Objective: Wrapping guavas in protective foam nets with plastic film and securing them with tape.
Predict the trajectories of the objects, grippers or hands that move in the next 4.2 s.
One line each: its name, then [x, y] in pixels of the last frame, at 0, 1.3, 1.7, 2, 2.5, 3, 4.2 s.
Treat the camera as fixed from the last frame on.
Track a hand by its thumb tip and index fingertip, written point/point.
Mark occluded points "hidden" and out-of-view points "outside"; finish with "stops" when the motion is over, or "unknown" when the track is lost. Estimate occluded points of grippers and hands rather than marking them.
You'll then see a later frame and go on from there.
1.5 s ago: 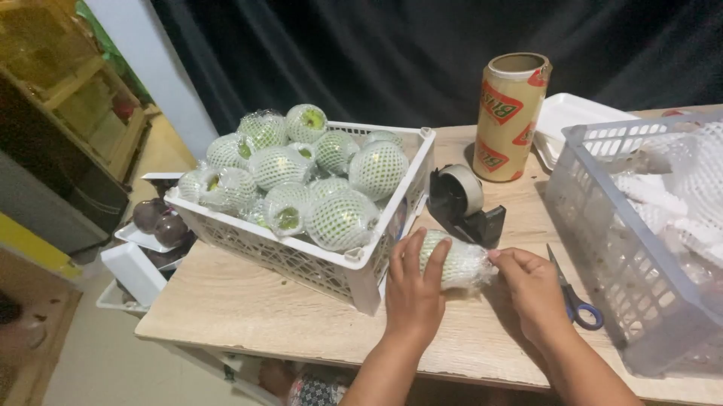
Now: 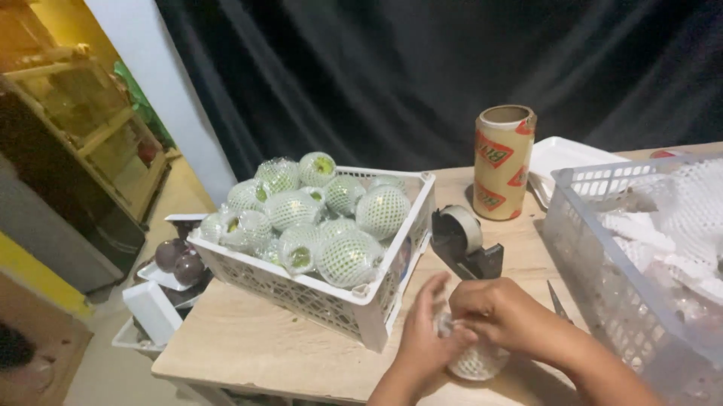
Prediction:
guava in white foam net and film: [472, 347] outside outside outside outside outside [442, 315]
left hand: [473, 332]/[442, 275] [452, 405]/outside [425, 374]/[433, 372] [452, 392]/outside outside outside [466, 331]/[429, 290]
right hand: [459, 324]/[462, 324] outside [526, 394]/[516, 354] outside/[518, 358] outside/[512, 375] outside [479, 235]/[486, 239]

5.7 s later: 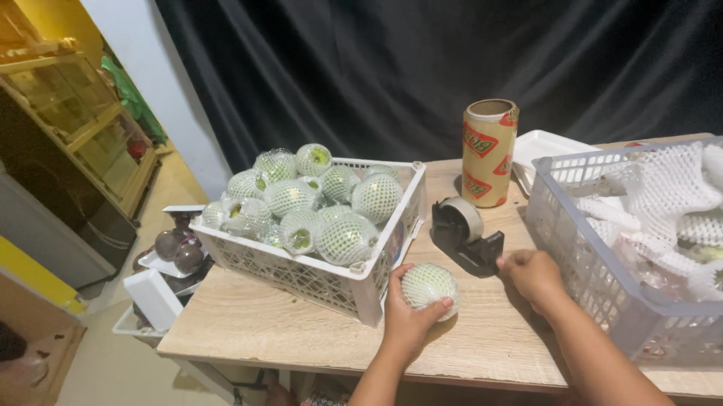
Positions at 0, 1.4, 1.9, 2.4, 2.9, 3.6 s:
left hand: [450, 301]/[417, 270] [430, 288]/[409, 262] [431, 290]/[403, 264] [429, 289]/[414, 266] [420, 286]/[417, 265] [430, 286]/[417, 265]
right hand: [498, 260]/[502, 263] [438, 302]/[446, 319] [439, 294]/[462, 311] [433, 316]/[456, 326] [435, 309]/[455, 320] [446, 290]/[457, 308]

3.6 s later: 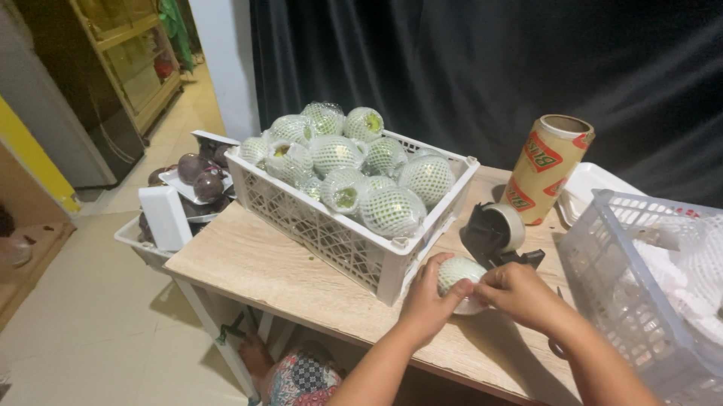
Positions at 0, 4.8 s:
guava in white foam net and film: [462, 283] [418, 153]
guava in white foam net and film: [345, 191] [514, 271]
left hand: [470, 279]/[453, 256] [458, 285]/[477, 257]
right hand: [477, 289]/[483, 308] [515, 296]/[532, 244]

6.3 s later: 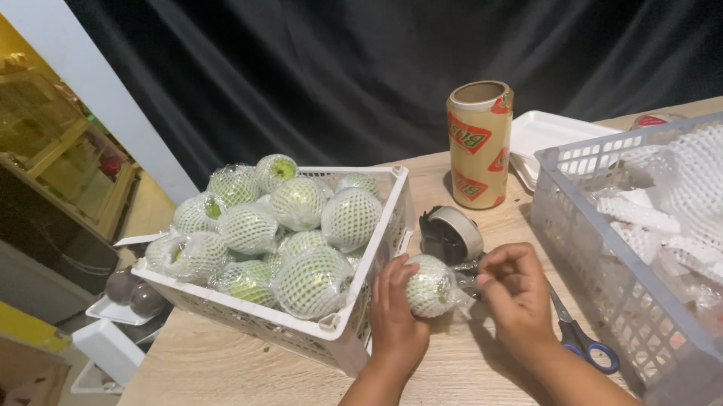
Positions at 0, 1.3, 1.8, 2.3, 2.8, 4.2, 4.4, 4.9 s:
guava in white foam net and film: [429, 286] [428, 286] [422, 281] [449, 296] [453, 332] [448, 287] [450, 286] [461, 294]
left hand: [408, 317]/[412, 267] [416, 312]/[411, 268] [446, 302]/[394, 265] [470, 327]/[419, 269] [444, 315]/[457, 293] [415, 297]/[413, 318] [416, 289]/[414, 291] [453, 316]/[450, 320]
right hand: [483, 277]/[496, 264] [465, 292]/[466, 275] [487, 281]/[485, 284] [458, 279]/[456, 280] [426, 312]/[426, 313] [462, 266]/[439, 278] [462, 266]/[443, 280] [465, 262]/[445, 279]

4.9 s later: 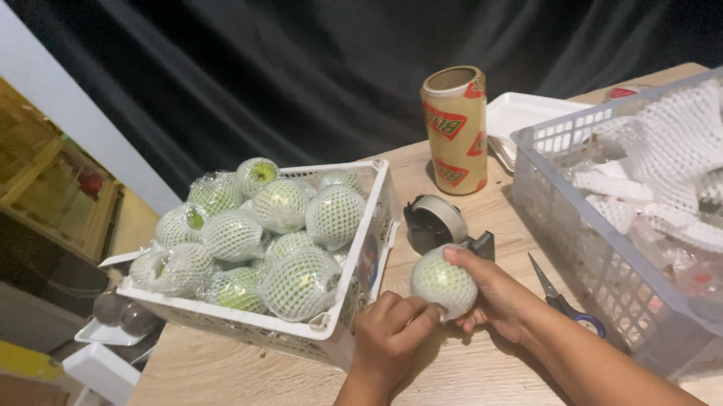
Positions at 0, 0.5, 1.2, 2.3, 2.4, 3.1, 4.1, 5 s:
guava in white foam net and film: [443, 283] [426, 288] [413, 278] [410, 279] [408, 279] [402, 278] [396, 277] [403, 282]
black tape dispenser: [444, 229] [444, 229] [444, 229] [436, 239] [437, 239] [437, 244] [431, 239] [431, 239]
left hand: [436, 305]/[432, 310] [447, 324]/[400, 261] [434, 304]/[393, 255] [431, 302]/[389, 255] [430, 303]/[388, 256] [420, 297]/[383, 256] [401, 284]/[379, 251] [409, 309]/[387, 258]
right hand: [444, 251]/[428, 270] [447, 263]/[459, 242] [458, 231]/[466, 243] [474, 245]/[485, 260] [475, 254]/[484, 267] [481, 255]/[485, 268] [420, 303]/[424, 314] [418, 292]/[424, 307]

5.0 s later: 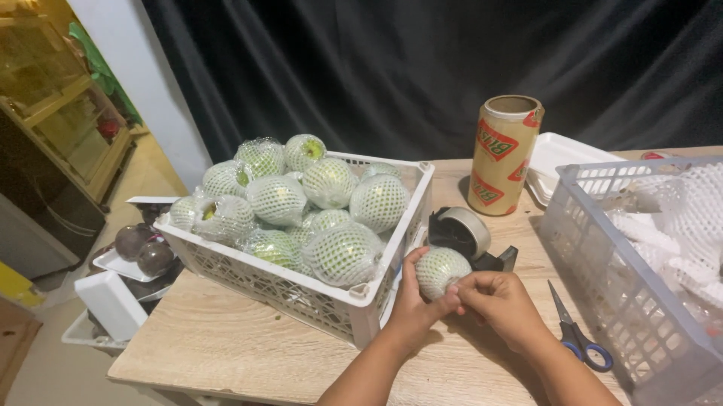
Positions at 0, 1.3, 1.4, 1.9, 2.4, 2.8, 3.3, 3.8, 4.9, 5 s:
guava in white foam net and film: [442, 274] [443, 274] [451, 278] [461, 295] [453, 291] [451, 286] [457, 288] [454, 287] [449, 279] [447, 279]
left hand: [453, 295]/[429, 249] [438, 282]/[425, 250] [449, 292]/[439, 257] [486, 324]/[462, 263] [477, 313]/[453, 263] [477, 310]/[443, 260] [480, 313]/[447, 261] [477, 311]/[445, 260] [467, 303]/[433, 255] [464, 304]/[433, 254]
right hand: [451, 287]/[454, 302] [481, 269]/[461, 299] [485, 268]/[448, 297] [487, 318]/[461, 274] [475, 296]/[475, 288] [501, 280]/[499, 283] [497, 289]/[492, 287] [493, 283]/[490, 282] [494, 291]/[492, 293] [492, 292]/[491, 292]

